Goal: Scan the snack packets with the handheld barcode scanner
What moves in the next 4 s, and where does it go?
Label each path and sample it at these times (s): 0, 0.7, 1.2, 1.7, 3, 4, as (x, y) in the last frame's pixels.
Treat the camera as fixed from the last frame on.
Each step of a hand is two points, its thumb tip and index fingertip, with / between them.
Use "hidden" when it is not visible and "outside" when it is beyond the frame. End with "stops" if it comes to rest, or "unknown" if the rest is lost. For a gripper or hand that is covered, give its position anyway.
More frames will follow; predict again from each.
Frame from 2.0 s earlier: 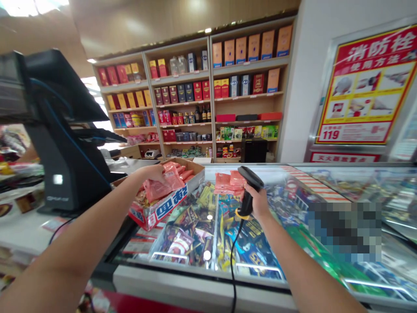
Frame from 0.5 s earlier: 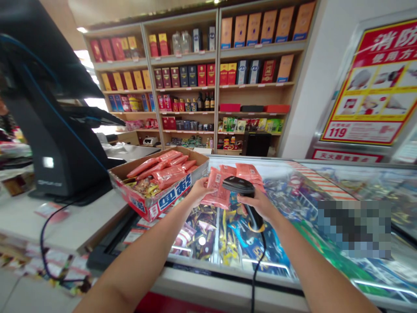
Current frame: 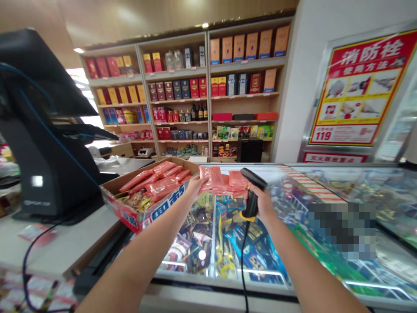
black handheld barcode scanner: (253, 189) (265, 183) (262, 184) (258, 186) (233, 202) (260, 185)
pink snack packet: (210, 179) (221, 177) (221, 177) (221, 177) (221, 177) hidden
pink snack packet: hidden hidden hidden (160, 186) (201, 188) (227, 170)
right hand: (248, 183)/(248, 189) (262, 177)/(260, 182) (258, 179)/(256, 182) (254, 180)/(254, 186) (228, 212)/(230, 210) (256, 179)/(255, 184)

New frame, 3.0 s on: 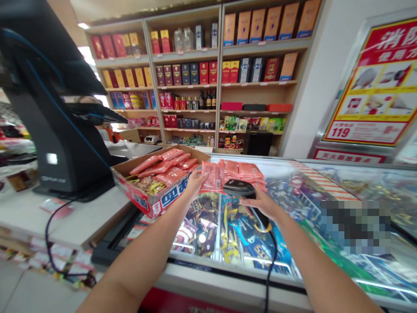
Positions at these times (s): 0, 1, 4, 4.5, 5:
black handheld barcode scanner: (244, 193) (275, 178) (260, 182) stops
pink snack packet: (212, 177) (240, 160) (232, 166) stops
pink snack packet: hidden hidden hidden (227, 185) (228, 208)
left hand: (210, 173)/(204, 173) (235, 156)/(230, 160) unknown
right hand: (239, 202)/(240, 200) (271, 172)/(268, 177) (253, 179)/(253, 187) (256, 178)/(257, 185) (253, 180)/(253, 186)

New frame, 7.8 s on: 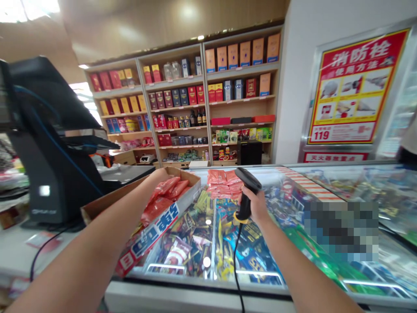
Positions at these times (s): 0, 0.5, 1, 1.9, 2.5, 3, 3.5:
black handheld barcode scanner: (247, 189) (246, 190) (245, 190) (229, 205) (228, 208) (246, 194) (259, 183)
pink snack packet: hidden (153, 196) (171, 196) (203, 196) (202, 196) (205, 195) (226, 172)
right hand: (241, 186)/(241, 195) (239, 188)/(241, 196) (237, 189)/(238, 194) (225, 214)/(226, 212) (225, 220)/(227, 216) (242, 188)/(239, 192) (256, 180)/(252, 183)

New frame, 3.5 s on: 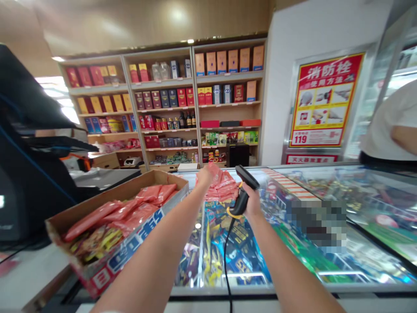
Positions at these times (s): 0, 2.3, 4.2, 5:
black handheld barcode scanner: (244, 186) (221, 203) (231, 200) (229, 206)
pink snack packet: (214, 175) (206, 178) hidden hidden
pink snack packet: hidden (194, 207) (206, 180) (206, 180)
left hand: (208, 171)/(209, 167) (193, 204)/(192, 203) unknown
right hand: (242, 183)/(238, 186) (217, 212)/(219, 206) (227, 198)/(224, 201) (223, 205)/(221, 206)

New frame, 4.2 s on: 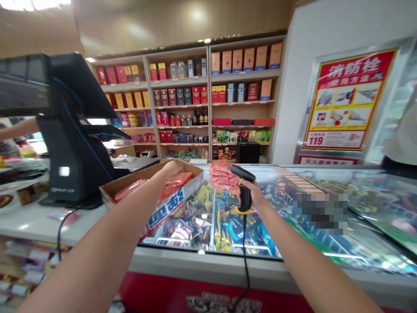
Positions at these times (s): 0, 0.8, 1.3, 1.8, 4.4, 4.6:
black handheld barcode scanner: (244, 183) (241, 189) (241, 191) (233, 196) (249, 188) (249, 187)
pink snack packet: hidden hidden (209, 171) (209, 191) (223, 166) (223, 166)
pink snack packet: hidden hidden hidden hidden (151, 183) (161, 176)
right hand: (240, 180)/(238, 184) (236, 187)/(234, 188) (235, 190)/(233, 190) (230, 203)/(228, 200) (248, 182)/(242, 187) (247, 183)/(241, 187)

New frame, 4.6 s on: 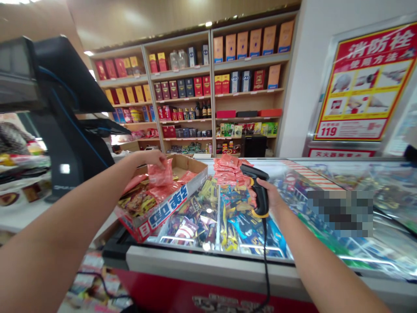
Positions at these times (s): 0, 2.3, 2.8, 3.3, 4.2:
black handheld barcode scanner: (258, 184) (269, 177) (265, 180) (259, 183) (258, 183)
pink snack packet: (161, 173) hidden (248, 196) stops
pink snack packet: hidden hidden (163, 187) (164, 187) (215, 177)
right hand: (256, 179)/(249, 184) (270, 172)/(261, 176) (264, 175)/(255, 179) (257, 179)/(249, 183) (255, 179)/(249, 184)

